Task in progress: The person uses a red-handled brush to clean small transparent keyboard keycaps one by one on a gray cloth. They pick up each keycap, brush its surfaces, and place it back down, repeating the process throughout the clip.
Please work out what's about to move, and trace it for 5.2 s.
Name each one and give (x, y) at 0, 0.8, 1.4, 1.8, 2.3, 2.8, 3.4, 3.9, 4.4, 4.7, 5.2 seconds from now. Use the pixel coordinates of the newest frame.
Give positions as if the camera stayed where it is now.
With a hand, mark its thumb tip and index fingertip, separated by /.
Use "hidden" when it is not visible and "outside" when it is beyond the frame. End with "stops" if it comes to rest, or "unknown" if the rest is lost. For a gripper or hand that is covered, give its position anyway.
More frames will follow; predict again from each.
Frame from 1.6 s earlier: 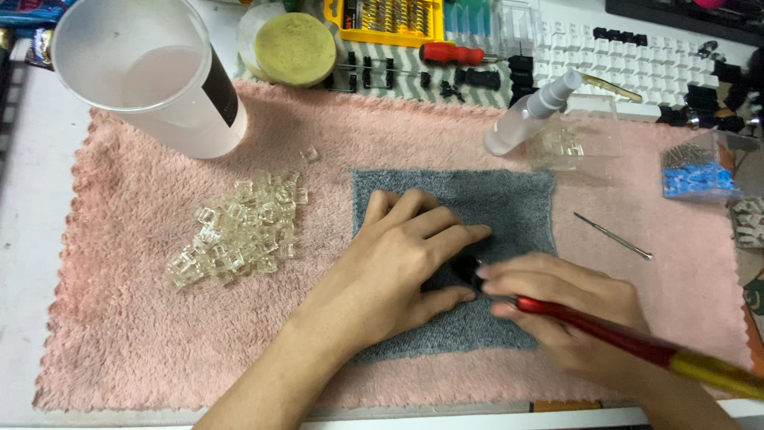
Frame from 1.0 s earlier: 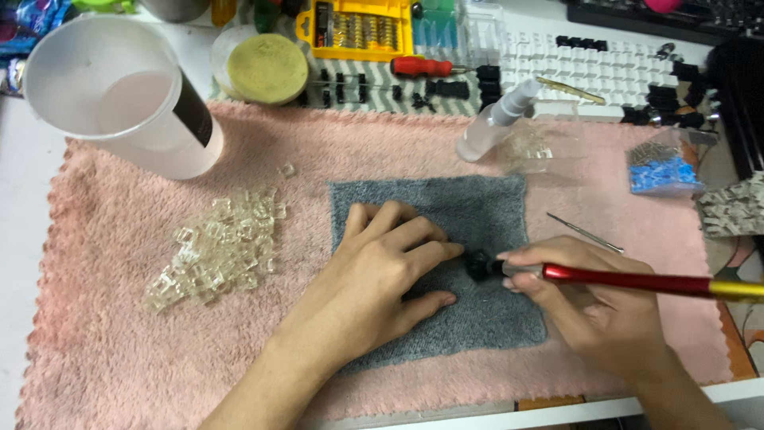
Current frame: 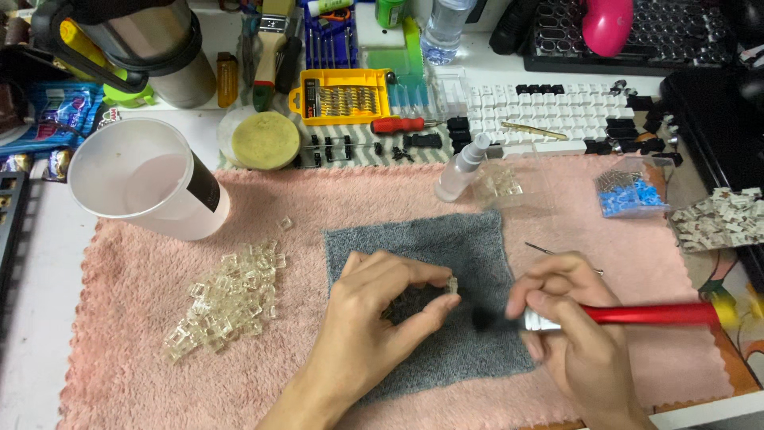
red and gold handled brush: (609, 315) (642, 172) (595, 266) (605, 272) (610, 301) (547, 367) (563, 354) (581, 316) (541, 386) (540, 387) (557, 365)
small clear keycap: hidden hidden (397, 296) (397, 296) (397, 296) hidden hidden hidden hidden (430, 312) (429, 308)
left hand: (456, 303)/(447, 289) (415, 315)/(402, 267) (384, 293)/(390, 280) (409, 281)/(410, 273) (421, 285)/(431, 273) (423, 321)/(440, 286) (430, 330)/(437, 280) (436, 331)/(435, 286) (439, 329)/(431, 292) (436, 325)/(422, 303) (434, 322)/(424, 298)
right hand: (537, 297)/(533, 277) (547, 177)/(537, 152) (508, 273)/(488, 253) (516, 279)/(496, 259) (511, 299)/(508, 265) (454, 331)/(451, 313) (460, 323)/(457, 306) (489, 301)/(486, 288) (455, 333)/(449, 320) (477, 337)/(447, 329) (456, 337)/(454, 320)

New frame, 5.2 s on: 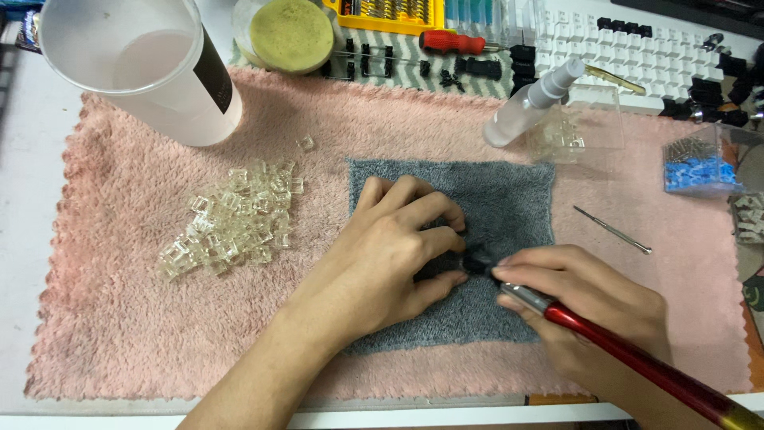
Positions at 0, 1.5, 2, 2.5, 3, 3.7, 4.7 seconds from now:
red and gold handled brush: (611, 346) (614, 333) (618, 314) (623, 293) (623, 294) (683, 299) (624, 242)
left hand: (465, 279)/(458, 251) (463, 277)/(457, 267) (465, 278)/(455, 270) (466, 279)/(459, 268) (467, 279)/(470, 267) (456, 262)/(469, 260) (464, 284)/(450, 254)
right hand: (492, 299)/(492, 280) (493, 303)/(488, 280) (489, 290)/(489, 267) (489, 278)/(483, 262) (488, 287)/(480, 279) (577, 280)/(568, 266) (497, 259)/(489, 250)

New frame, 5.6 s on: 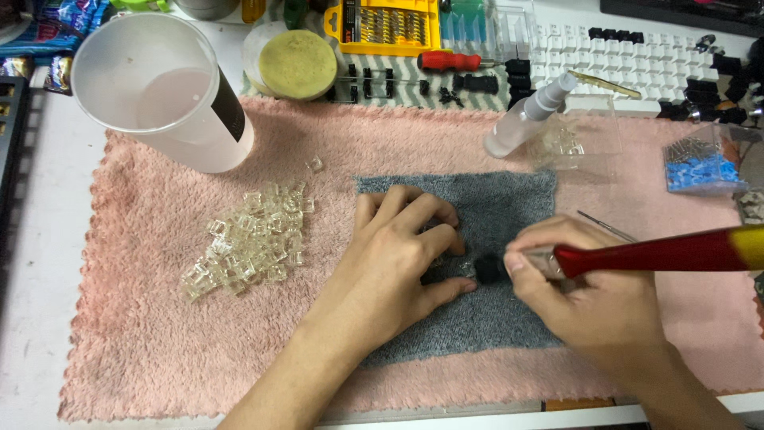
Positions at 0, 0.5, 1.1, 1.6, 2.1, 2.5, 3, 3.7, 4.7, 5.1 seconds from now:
red and gold handled brush: (633, 256) (664, 244) (678, 199) (722, 161) (710, 242) (605, 282) (634, 314) (635, 320) (595, 284) (593, 228)
small clear keycap: hidden hidden hidden (437, 256) (490, 268) hidden hidden hidden hidden hidden
left hand: (473, 292)/(459, 254) (475, 286)/(462, 268) (496, 269)/(505, 230) (445, 275)/(445, 239) (491, 283)/(498, 264) (485, 290)/(475, 256) (478, 290)/(469, 257) (472, 289)/(462, 260) (455, 276)/(450, 256) (457, 277)/(459, 252)
right hand: (511, 256)/(512, 255) (550, 271)/(531, 255) (575, 236)/(570, 273) (630, 167)/(595, 157) (581, 257)/(565, 239) (499, 275)/(489, 264) (519, 292)/(507, 277) (509, 313)/(494, 293) (471, 280)/(465, 267) (482, 273)/(467, 260)

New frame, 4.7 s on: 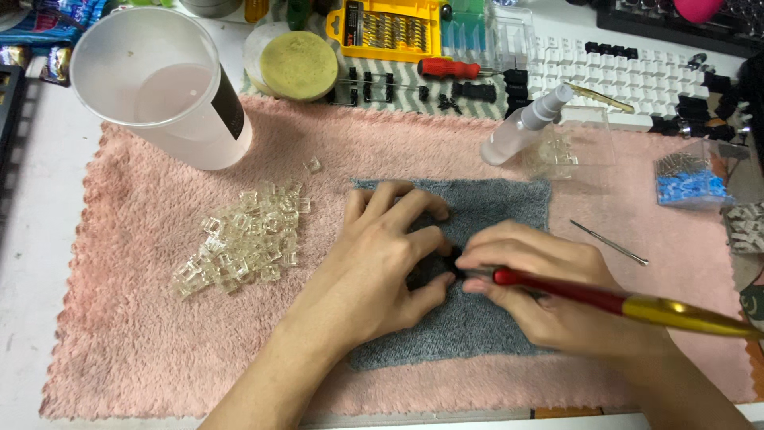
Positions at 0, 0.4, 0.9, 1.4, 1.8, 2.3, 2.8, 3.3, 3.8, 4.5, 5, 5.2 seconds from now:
red and gold handled brush: (585, 294) (584, 239) (568, 225) (564, 246) (573, 253) (589, 269) (575, 279) (684, 259) (677, 269) (569, 244) (604, 222) (592, 256)
small clear keycap: hidden hidden hidden hidden hidden hidden hidden (490, 275) (474, 251) hidden hidden hidden
left hand: (448, 282)/(443, 262) (450, 283)/(453, 258) (446, 282)/(450, 261) (443, 284)/(448, 262) (448, 287)/(452, 262) (449, 291)/(455, 270) (452, 287)/(458, 262) (491, 286)/(482, 280) (469, 252)/(473, 233) (460, 269)/(468, 237) (461, 276)/(462, 240) (462, 276)/(462, 239)
right hand: (464, 286)/(458, 273) (475, 279)/(461, 267) (470, 275)/(462, 270) (471, 289)/(454, 273) (480, 296)/(463, 283) (482, 295)/(466, 283) (474, 289)/(458, 279) (547, 278)/(532, 268) (539, 274)/(532, 260) (480, 246)/(478, 243) (498, 235)/(495, 228) (485, 255)/(484, 242)

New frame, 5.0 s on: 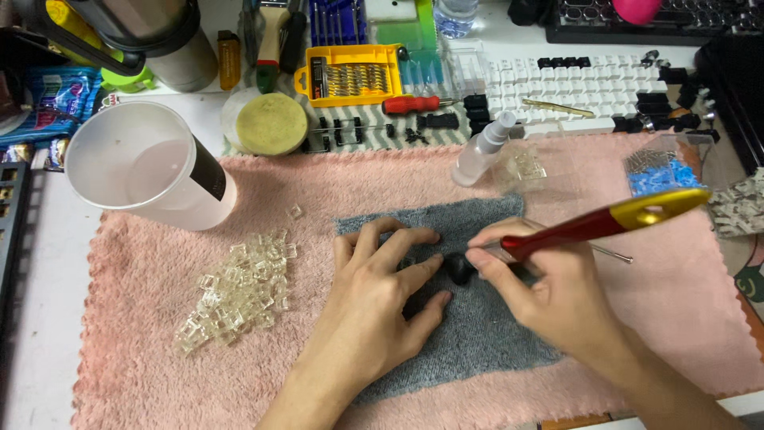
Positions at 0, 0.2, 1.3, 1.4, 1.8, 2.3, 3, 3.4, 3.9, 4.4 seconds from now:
red and gold handled brush: (571, 231) (564, 265) (474, 254) (457, 257) (621, 133) (626, 214) (642, 250) (643, 274) (632, 301) (627, 363)
small clear keycap: hidden hidden hidden hidden (408, 264) (413, 263) (472, 312) (475, 318) (466, 313) (458, 294)
left hand: (446, 299)/(444, 263) (448, 299)/(444, 262) (420, 278)/(414, 250) (410, 276)/(404, 251) (402, 272)/(403, 249) (414, 276)/(409, 260) (464, 333)/(468, 313) (473, 329)/(461, 314) (475, 331)/(460, 305) (473, 319)/(455, 282)
right hand: (475, 255)/(472, 249) (465, 276)/(463, 264) (463, 296)/(457, 261) (460, 289)/(454, 267) (562, 173)/(566, 148) (533, 245)/(520, 231) (532, 277)/(526, 268) (520, 293)/(516, 278) (531, 303)/(522, 277) (503, 315)/(504, 300)

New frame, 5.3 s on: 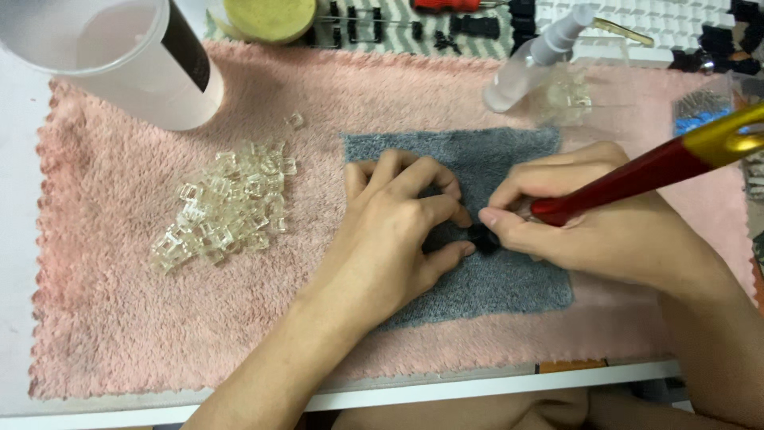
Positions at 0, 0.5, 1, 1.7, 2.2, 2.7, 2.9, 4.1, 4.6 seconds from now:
red and gold handled brush: (621, 183) (615, 198) (623, 259) (642, 270) (667, 273) (667, 260) (673, 259) (633, 220) (631, 234)
left hand: (471, 258)/(462, 223) (478, 258)/(457, 247) (479, 253)/(466, 249) (482, 278)/(470, 243) (481, 260)/(470, 237) (481, 258)/(467, 236) (484, 266)/(472, 232) (484, 256)/(474, 238) (474, 247)/(469, 243)
right hand: (486, 222)/(493, 235) (491, 199)/(495, 213) (476, 242)/(485, 254) (493, 246)/(502, 255) (517, 245)/(532, 246) (519, 239)/(533, 257) (528, 218)/(531, 232) (491, 244)/(504, 263) (497, 262)/(513, 272)

